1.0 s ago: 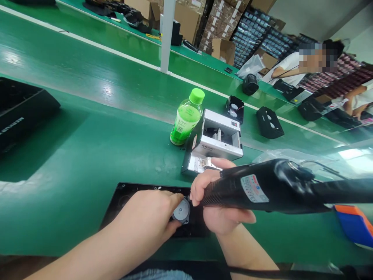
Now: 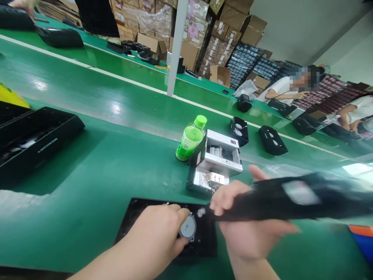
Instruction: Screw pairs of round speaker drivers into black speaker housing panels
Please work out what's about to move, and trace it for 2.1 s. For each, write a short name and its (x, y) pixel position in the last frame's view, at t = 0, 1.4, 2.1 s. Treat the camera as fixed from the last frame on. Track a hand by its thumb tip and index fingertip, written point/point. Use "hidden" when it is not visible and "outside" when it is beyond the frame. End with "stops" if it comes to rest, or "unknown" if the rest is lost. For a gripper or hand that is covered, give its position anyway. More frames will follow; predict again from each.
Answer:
black electric screwdriver: (280, 201) hidden (259, 244)

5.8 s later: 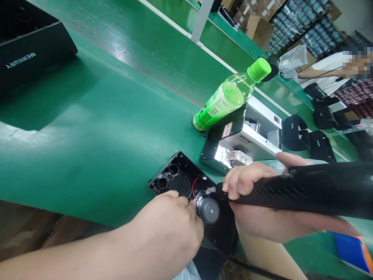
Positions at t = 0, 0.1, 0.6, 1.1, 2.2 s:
black electric screwdriver: (294, 191) (297, 189) (319, 200) outside outside
left hand: (188, 227)/(188, 230) (186, 226)/(188, 231) (189, 223)/(186, 229) (190, 223)/(186, 223) (178, 215)/(175, 187)
right hand: outside/(285, 152) outside/(279, 155) (366, 265)/(268, 166) unknown

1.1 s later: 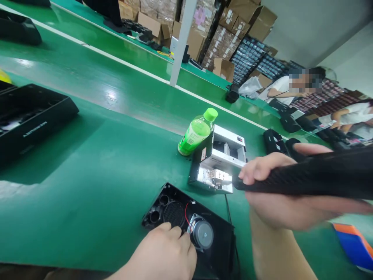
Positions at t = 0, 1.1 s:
black electric screwdriver: (306, 176) outside
left hand: (188, 253)/(184, 254) (172, 245)/(167, 215)
right hand: outside/(304, 149) (280, 275)/outside

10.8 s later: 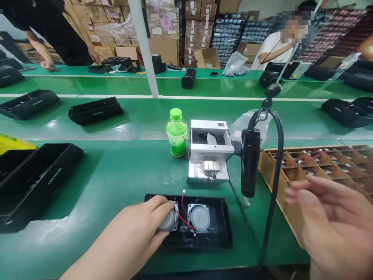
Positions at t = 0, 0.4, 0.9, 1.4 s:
black electric screwdriver: (250, 162) (250, 157) (297, 151) (254, 135)
black speaker housing panel: (186, 222) (187, 223) (185, 225) (177, 224)
left hand: (155, 224)/(173, 208) (159, 225)/(179, 209) (157, 223)/(180, 210) (160, 239)/(155, 198)
right hand: (292, 189)/(302, 175) (238, 164)/(244, 151) (307, 151)/(277, 142) (302, 118)/(236, 123)

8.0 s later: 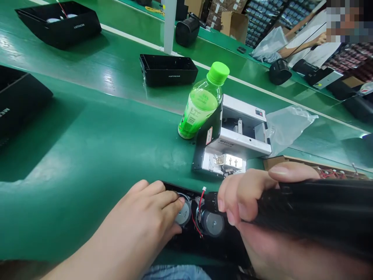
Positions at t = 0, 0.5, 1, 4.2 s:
black electric screwdriver: (300, 210) (315, 224) hidden outside
left hand: (182, 223)/(184, 210) (181, 223)/(182, 211) (176, 223)/(180, 210) (165, 244)/(163, 197)

